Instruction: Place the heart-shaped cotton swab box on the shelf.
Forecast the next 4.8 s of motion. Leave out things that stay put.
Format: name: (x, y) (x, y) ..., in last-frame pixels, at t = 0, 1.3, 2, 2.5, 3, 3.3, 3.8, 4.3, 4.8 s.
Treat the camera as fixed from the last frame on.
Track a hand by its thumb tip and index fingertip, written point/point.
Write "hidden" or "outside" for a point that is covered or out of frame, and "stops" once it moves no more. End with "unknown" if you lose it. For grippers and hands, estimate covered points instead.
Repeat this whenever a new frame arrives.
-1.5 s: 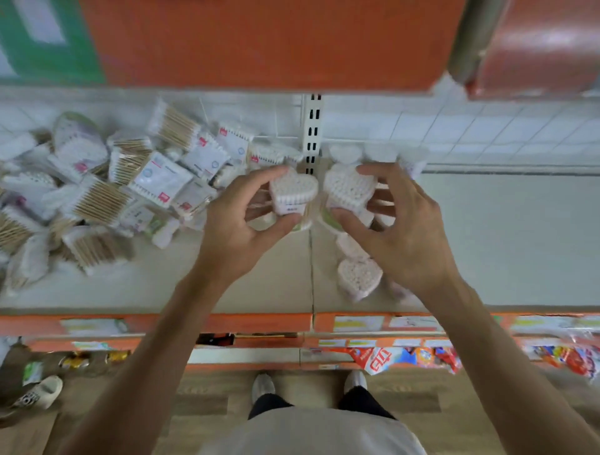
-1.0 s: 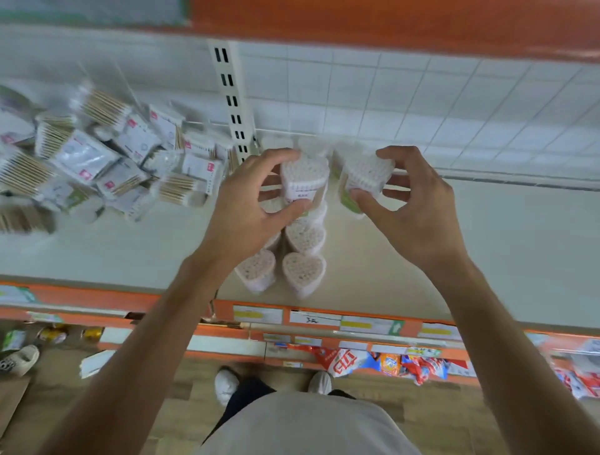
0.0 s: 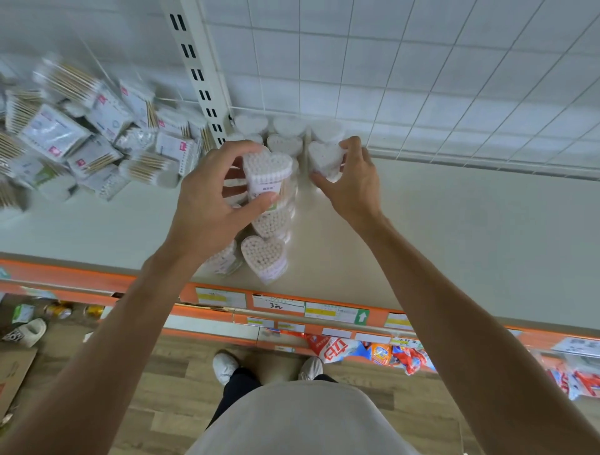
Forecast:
heart-shaped cotton swab box: (267, 176) (322, 205) (321, 175) stops
heart-shaped cotton swab box: (150, 169) (150, 169) (150, 169) (150, 169) (150, 169) (150, 169) (150, 169) (127, 185) (83, 192)
left hand: (272, 195)/(257, 149) (323, 234)/(315, 175) (275, 211)/(282, 162) (268, 209)/(271, 162) (225, 206)/(228, 157) (146, 204)/(148, 158) (50, 222)/(50, 179) outside/(2, 186) outside
right hand: (310, 174)/(340, 151) (307, 219)/(341, 189) (310, 187)/(335, 165) (305, 184)/(333, 166) (303, 188)/(337, 155) (205, 178)/(227, 134) (129, 189)/(138, 158) (108, 194)/(118, 169) (53, 206)/(63, 168)

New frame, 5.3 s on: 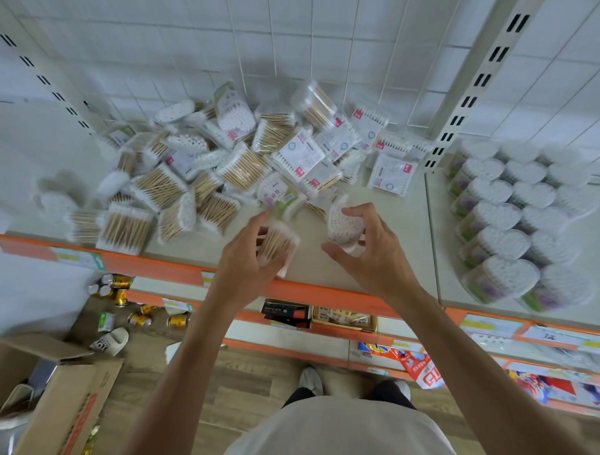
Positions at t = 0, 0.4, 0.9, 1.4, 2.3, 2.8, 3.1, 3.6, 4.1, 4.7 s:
heart-shaped cotton swab box: (346, 225) (344, 225) (378, 221) (575, 191) (582, 240) (567, 226) (567, 225) hidden hidden hidden
heart-shaped cotton swab box: (277, 247) (281, 249) (319, 231) (465, 196) (544, 239) (538, 245) (541, 243) outside outside outside
left hand: (291, 249)/(274, 211) (286, 246)/(274, 220) (326, 238)/(318, 208) (488, 207)/(498, 163) outside (599, 264)/(598, 221) outside outside outside outside
right hand: (324, 243)/(346, 214) (325, 239)/(346, 216) (371, 233)/(382, 203) (585, 204)/outside (593, 256)/outside (579, 243)/outside (579, 243)/outside outside outside outside

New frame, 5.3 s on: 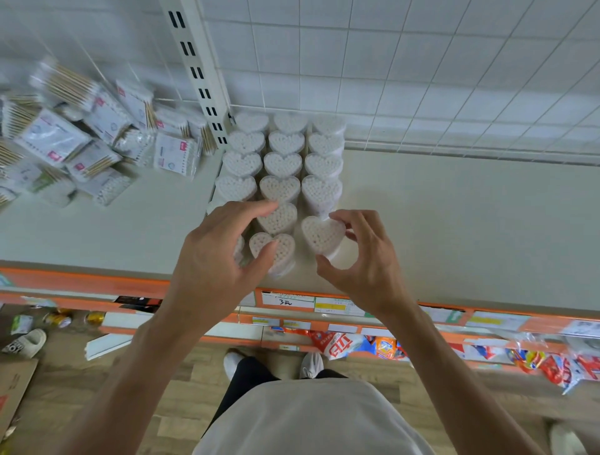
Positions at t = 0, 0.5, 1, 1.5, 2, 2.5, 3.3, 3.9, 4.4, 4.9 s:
heart-shaped cotton swab box: (323, 235) (318, 220) stops
heart-shaped cotton swab box: (41, 182) (41, 182) (41, 182) (41, 182) (41, 182) (41, 182) (35, 209) (55, 208) (101, 218) (96, 218)
heart-shaped cotton swab box: hidden hidden hidden hidden outside outside outside outside (44, 220) (52, 223)
left hand: (273, 241)/(272, 206) (273, 244)/(273, 210) (271, 243)/(272, 211) (231, 245)/(232, 207) (73, 240)/(72, 191) outside outside outside (49, 243)/(50, 199) (59, 244)/(58, 200)
right hand: (319, 259)/(332, 219) (315, 242)/(332, 203) (313, 242)/(334, 202) (277, 237)/(306, 179) (88, 209)/(107, 152) (17, 211)/(30, 175) (17, 218)/(6, 187) (33, 216)/(37, 186) (82, 226)/(99, 198) (79, 224)/(97, 202)

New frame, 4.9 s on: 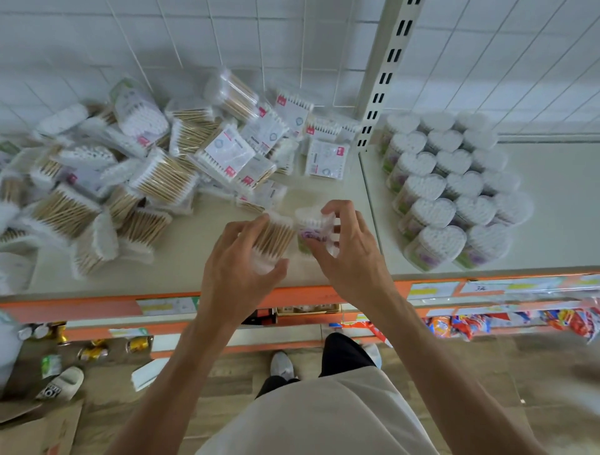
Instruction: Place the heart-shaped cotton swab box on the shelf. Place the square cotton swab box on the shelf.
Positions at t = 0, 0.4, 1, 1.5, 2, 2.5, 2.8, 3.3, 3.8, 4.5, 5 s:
heart-shaped cotton swab box: (315, 230) (405, 194) (589, 210) (529, 240) stops
heart-shaped cotton swab box: (273, 239) (342, 192) (512, 178) (511, 204) (509, 216) (583, 211) (598, 196) (599, 160) (504, 133) stops
left hand: (287, 259)/(265, 215) (352, 218)/(330, 169) (516, 205)/(504, 149) (522, 231)/(498, 185) (522, 243)/(499, 198) (576, 240)/(580, 190) (568, 224)/(574, 184) (569, 189)/(562, 140) (500, 146)/(504, 114) (505, 178)/(512, 134) (354, 220)/(346, 175)
right hand: (307, 237)/(322, 213) (402, 201)/(426, 166) (577, 222)/outside (518, 255)/(543, 223) (511, 251)/(538, 219) (581, 231)/outside outside outside (506, 137)/(517, 118) (559, 177)/(569, 138) (395, 197)/(393, 142)

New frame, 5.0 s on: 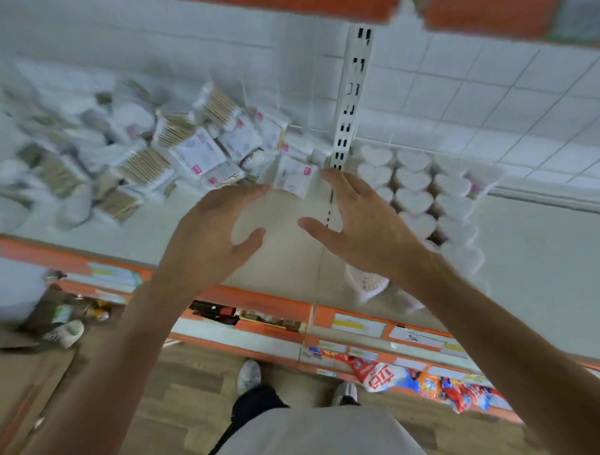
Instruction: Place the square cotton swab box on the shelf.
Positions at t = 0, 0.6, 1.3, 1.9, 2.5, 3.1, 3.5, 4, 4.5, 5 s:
square cotton swab pack: (198, 153) (198, 153) (181, 178) (209, 220) (320, 242) outside outside outside outside outside
square cotton swab pack: (143, 166) (143, 166) (151, 184) (178, 206) (265, 207) (549, 310) outside outside outside outside
left hand: (260, 229)/(265, 186) (124, 219)/(131, 181) (137, 191)/(136, 163) (164, 207)/(173, 184) (253, 211)/(265, 186) (543, 308)/(563, 282) outside outside outside outside
right hand: (301, 215)/(320, 165) (172, 208)/(195, 166) (181, 189)/(194, 181) (227, 219)/(221, 202) (339, 245)/(346, 224) outside outside outside outside outside

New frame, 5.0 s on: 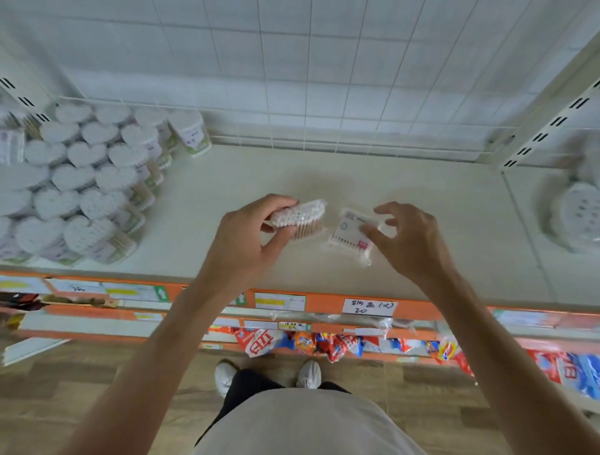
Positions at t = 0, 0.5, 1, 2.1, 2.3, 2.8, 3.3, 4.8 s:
square cotton swab pack: (354, 234) (354, 234) (354, 234) (357, 231) (351, 228) (316, 229) (311, 223) (295, 155)
square cotton swab pack: (299, 220) (316, 212) (312, 187) (305, 141) stops
left hand: (290, 224)/(297, 202) (296, 238)/(306, 209) (293, 211)/(291, 158) (303, 232)/(303, 204) (334, 241)/(323, 219) (298, 231)/(300, 208) (298, 225)/(295, 205) (240, 245)/(250, 201)
right hand: (363, 219)/(374, 210) (331, 216)/(331, 185) (320, 185)/(321, 161) (346, 262)/(361, 214) (346, 259)/(361, 205) (329, 224)/(323, 201) (320, 220)/(318, 193) (302, 243)/(311, 194)

